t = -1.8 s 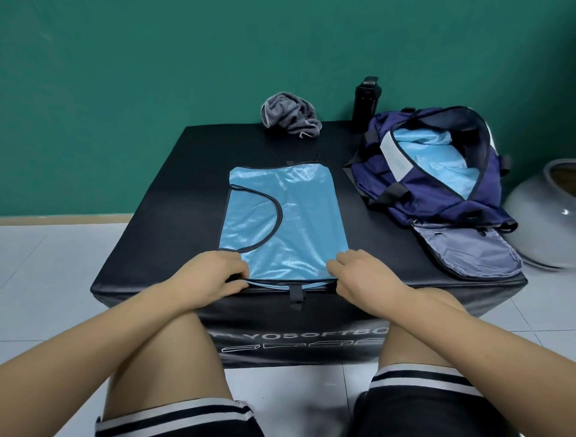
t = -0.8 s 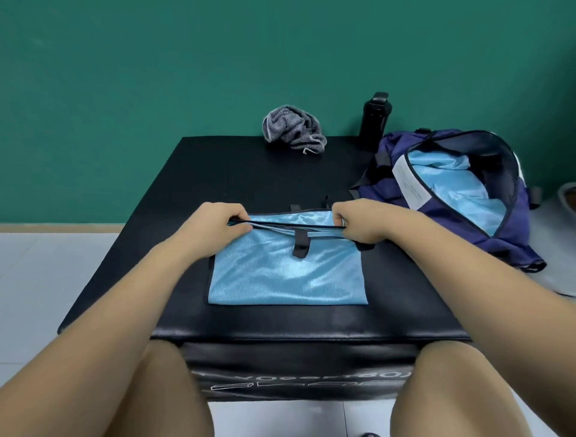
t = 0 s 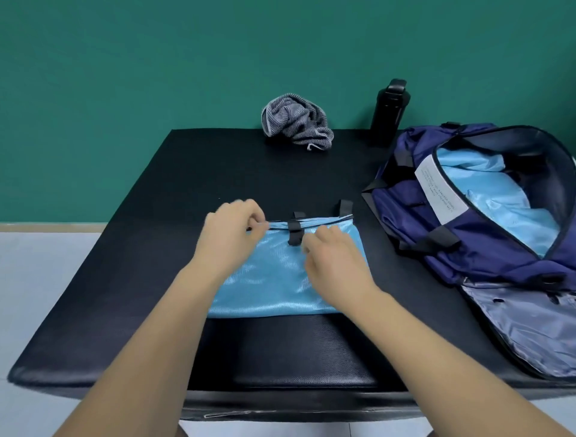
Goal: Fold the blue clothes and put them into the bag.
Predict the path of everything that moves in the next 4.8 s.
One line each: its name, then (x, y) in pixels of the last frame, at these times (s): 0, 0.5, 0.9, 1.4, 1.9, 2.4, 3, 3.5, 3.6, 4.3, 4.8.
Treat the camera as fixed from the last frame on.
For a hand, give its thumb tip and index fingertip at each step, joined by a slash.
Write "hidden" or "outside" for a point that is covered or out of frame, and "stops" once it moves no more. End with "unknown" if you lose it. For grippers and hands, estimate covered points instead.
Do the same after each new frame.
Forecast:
light blue satin garment with black trim: (284, 270) (288, 270) (289, 264) (291, 266) (291, 269) (291, 268) (275, 263) (292, 263) (296, 263) (307, 266) (299, 257)
left hand: (262, 224)/(260, 226) (281, 245)/(284, 230) (241, 230)/(241, 213) (229, 232)/(215, 232) (224, 235)/(210, 234) (224, 234)/(214, 233) (209, 232)/(196, 238) (276, 208)/(260, 188) (292, 213)/(272, 190) (300, 284)/(300, 280) (314, 314)/(314, 300)
right hand: (323, 258)/(316, 256) (306, 253)/(301, 217) (270, 290)/(278, 274) (225, 318)/(235, 311) (227, 310)/(231, 308) (241, 329)/(235, 311) (220, 301)/(228, 304) (305, 293)/(310, 288) (314, 292)/(312, 288) (323, 272)/(318, 272) (329, 283)/(314, 281)

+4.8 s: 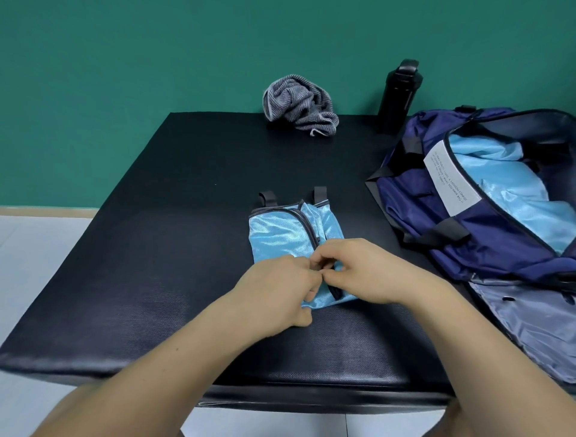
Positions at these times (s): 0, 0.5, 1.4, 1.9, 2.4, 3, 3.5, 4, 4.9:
light blue satin garment with black trim: (295, 248) (300, 238) (301, 240) (302, 249) (299, 242) (444, 207) (547, 141) (521, 169) (482, 170)
left hand: (310, 308)/(310, 294) (298, 271)/(291, 268) (265, 216)/(242, 234) (267, 219)/(247, 236) (280, 209)/(263, 215) (434, 134)/(418, 138) (477, 118)/(479, 100) (485, 169)/(493, 154) (481, 190)/(481, 163)
right hand: (326, 276)/(311, 273) (331, 278)/(318, 263) (332, 220)/(338, 226) (337, 227)/(347, 235) (337, 219)/(351, 200) (447, 196)/(426, 173) (528, 125)/(536, 111) (490, 154)/(482, 148) (497, 182)/(490, 172)

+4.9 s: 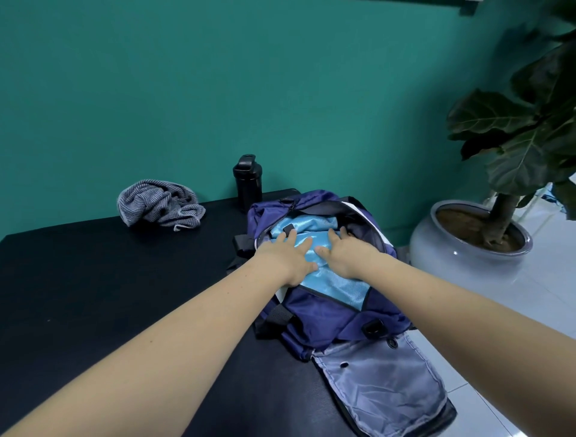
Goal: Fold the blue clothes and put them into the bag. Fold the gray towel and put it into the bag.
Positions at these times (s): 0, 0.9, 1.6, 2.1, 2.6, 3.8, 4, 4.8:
gray towel with plaid band: (160, 204) (160, 204) (160, 204) (159, 208) (159, 235) (29, 389) outside outside
left hand: (311, 263)/(310, 237) (164, 268)/(162, 249) (184, 233)/(179, 228) (177, 239)/(182, 213) (164, 258)/(167, 255) outside outside outside
right hand: (325, 251)/(324, 239) (187, 315)/(200, 286) (185, 314)/(198, 285) (185, 314)/(198, 285) (184, 314)/(200, 285) outside/(91, 269) outside/(47, 204) (114, 14)/(125, 71)

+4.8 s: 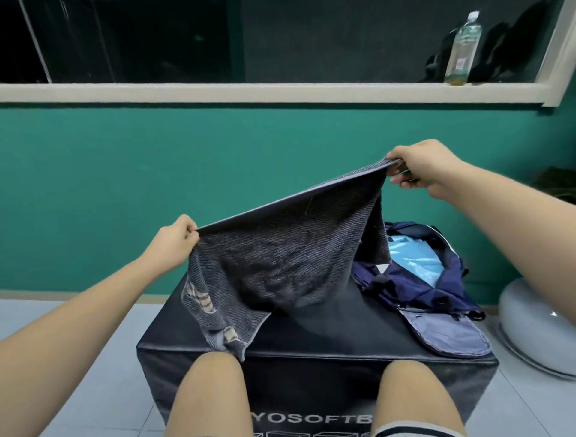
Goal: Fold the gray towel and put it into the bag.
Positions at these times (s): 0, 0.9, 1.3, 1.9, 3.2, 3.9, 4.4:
gray towel with plaid band: (284, 252) (276, 251) (268, 240) (272, 210) (257, 291) (262, 294) (267, 293)
left hand: (194, 234)/(193, 236) (181, 220)/(175, 215) (189, 200)/(187, 201) (191, 193)/(189, 195) (147, 317)/(149, 316) (142, 315)/(143, 316) (185, 299)/(184, 295)
right hand: (389, 156)/(389, 163) (391, 182)/(389, 186) (374, 186)/(371, 189) (366, 188)/(365, 190) (344, 313)/(352, 302) (195, 311)/(202, 311) (184, 286)/(185, 299)

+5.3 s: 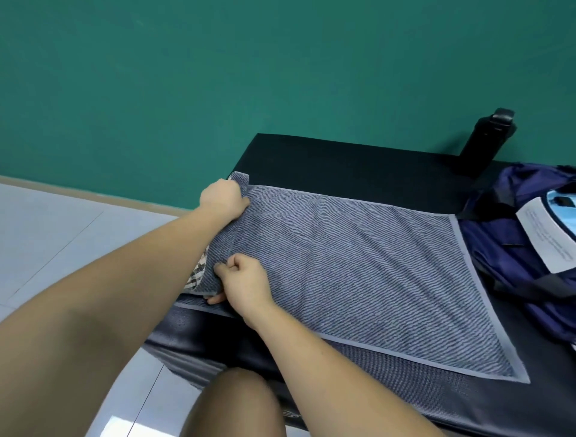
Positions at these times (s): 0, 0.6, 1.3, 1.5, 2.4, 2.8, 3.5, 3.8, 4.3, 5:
gray towel with plaid band: (337, 270) (351, 271) (370, 276) (382, 280) (396, 289) (398, 288) (400, 289) (401, 289) (428, 286) (489, 216)
left hand: (248, 197)/(232, 203) (255, 156)/(245, 164) (426, 165)/(410, 176) (453, 183)/(441, 193) (468, 232)/(462, 235) (460, 224)/(460, 228) (465, 256)/(475, 250) (456, 252)/(472, 245) (425, 204)/(430, 198) (378, 77)/(366, 44)
right hand: (215, 268)/(228, 276) (245, 254)/(257, 266) (446, 296)/(458, 315) (480, 309)/(494, 327) (512, 351)/(523, 353) (522, 349)/(544, 353) (497, 345)/(532, 348) (505, 348)/(530, 353) (563, 299)/outside outside

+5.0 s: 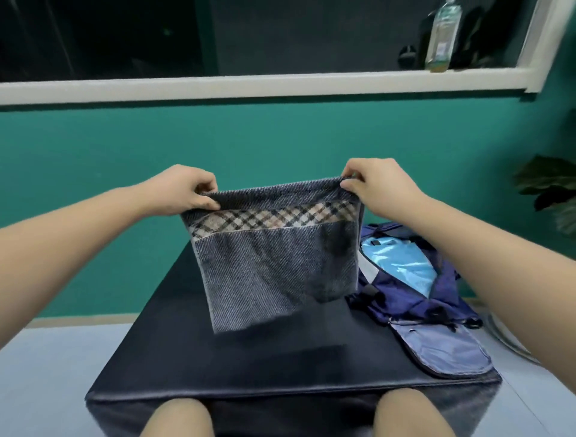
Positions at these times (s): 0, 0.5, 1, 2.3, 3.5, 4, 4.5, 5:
gray towel with plaid band: (276, 254) (275, 283) (274, 230) (280, 329) (280, 324) (280, 331) (279, 341) (280, 344)
left hand: (218, 209)/(209, 200) (202, 225)/(195, 217) (218, 188)/(214, 184) (231, 313)/(232, 305) (231, 268)/(230, 269) (218, 306)/(217, 305) (211, 364)/(211, 362) (223, 361)/(213, 367)
right hand: (343, 183)/(344, 183) (345, 198)/(349, 198) (339, 182)/(340, 183) (322, 319)/(321, 315) (324, 264)/(323, 264) (343, 299)/(342, 296) (355, 349)/(353, 346) (362, 363)/(356, 359)

